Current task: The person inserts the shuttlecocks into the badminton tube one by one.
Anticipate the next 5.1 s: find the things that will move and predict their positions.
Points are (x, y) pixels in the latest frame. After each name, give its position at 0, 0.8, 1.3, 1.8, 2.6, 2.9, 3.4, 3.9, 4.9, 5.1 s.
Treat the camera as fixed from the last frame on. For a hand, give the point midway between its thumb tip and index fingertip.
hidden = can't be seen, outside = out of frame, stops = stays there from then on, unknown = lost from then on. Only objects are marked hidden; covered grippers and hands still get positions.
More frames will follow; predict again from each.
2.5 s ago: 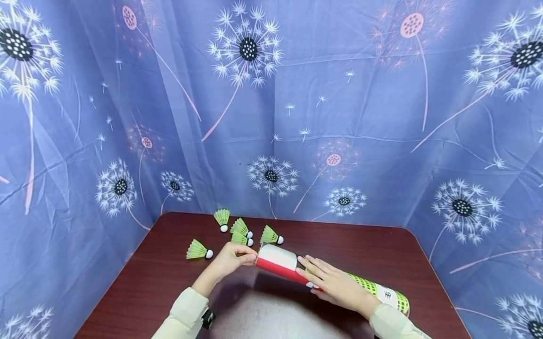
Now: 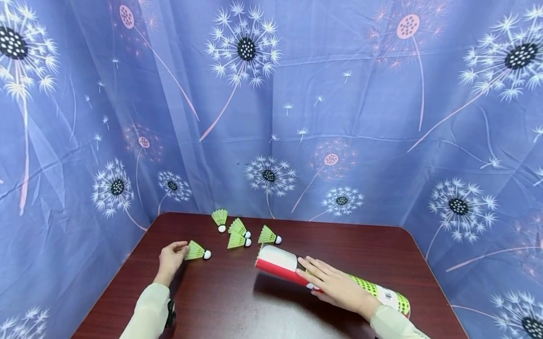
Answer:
yellow-green shuttlecock: (197, 251) (197, 253) (201, 251) (216, 245) (241, 246) (246, 248) (250, 253) (253, 257) hidden hidden
left hand: (189, 246) (190, 250) (194, 248) (209, 242) (234, 243) (241, 247) (250, 253) (252, 256) (260, 259) (260, 258)

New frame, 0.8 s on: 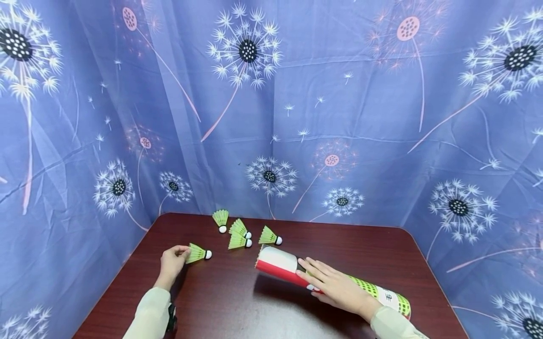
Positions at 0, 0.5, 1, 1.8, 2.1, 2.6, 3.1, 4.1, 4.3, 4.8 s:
yellow-green shuttlecock: (199, 253) (202, 251) (217, 245) (242, 246) (248, 248) (252, 253) (254, 257) hidden hidden hidden
left hand: (191, 250) (195, 248) (210, 243) (235, 243) (242, 247) (251, 254) (253, 256) (260, 259) (260, 259) (247, 249)

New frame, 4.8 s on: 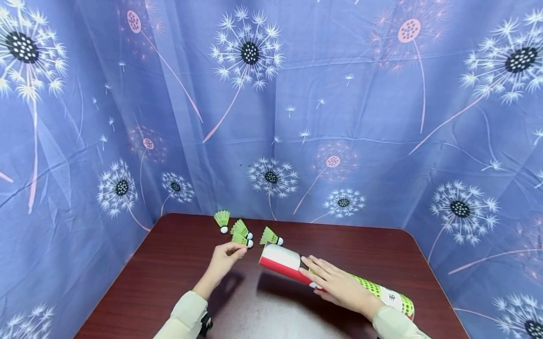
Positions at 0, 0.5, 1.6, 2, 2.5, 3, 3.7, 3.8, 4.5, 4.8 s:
yellow-green shuttlecock: (240, 240) (240, 240) (241, 242) (240, 244) (240, 245) (246, 245) (253, 245) (254, 244) (260, 249) (262, 250)
left hand: (248, 250) (233, 236) (237, 242) (236, 245) (235, 246) (239, 247) (244, 248) (246, 249) (256, 254) (258, 255)

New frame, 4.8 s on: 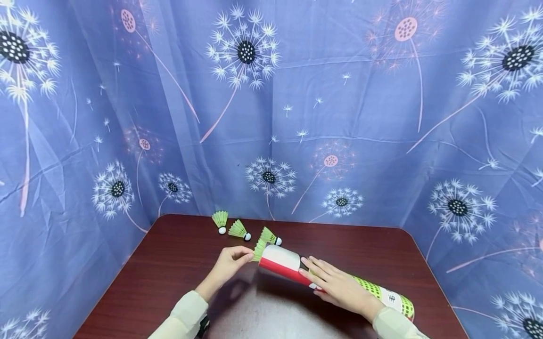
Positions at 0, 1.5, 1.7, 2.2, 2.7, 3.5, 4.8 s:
yellow-green shuttlecock: (269, 236) (269, 236) (269, 236) (269, 236) (269, 236) (268, 241) (254, 237)
left hand: (256, 256) (265, 260) (264, 258) (257, 243) (258, 232) (264, 243) (247, 239)

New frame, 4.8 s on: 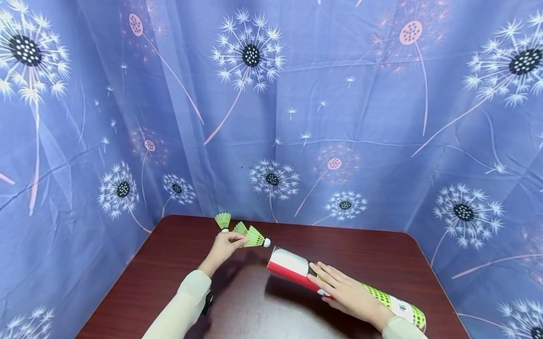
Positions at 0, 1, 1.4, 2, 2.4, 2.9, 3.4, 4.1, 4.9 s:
badminton tube: (344, 288) (343, 287) (339, 285) (338, 286) (338, 286) (337, 285) stops
yellow-green shuttlecock: (256, 239) (261, 250) (262, 253) (260, 253) (263, 254) hidden hidden hidden hidden
left hand: (250, 240) (255, 255) (260, 258) (259, 255) (262, 258) (266, 259) (265, 257) (240, 241) (231, 231)

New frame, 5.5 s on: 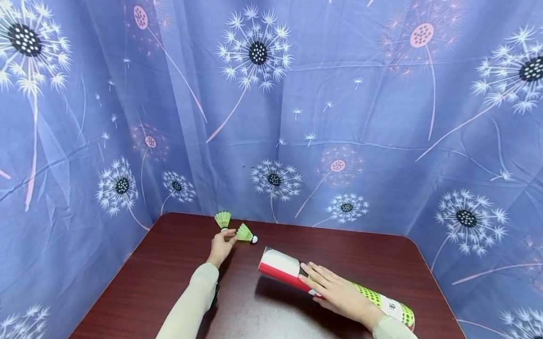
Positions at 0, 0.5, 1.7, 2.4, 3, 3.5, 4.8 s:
yellow-green shuttlecock: (246, 234) (249, 237) (252, 243) (250, 248) (259, 256) (263, 257) hidden
left hand: (239, 234) (244, 242) (245, 245) (241, 251) (256, 260) (262, 262) (268, 266)

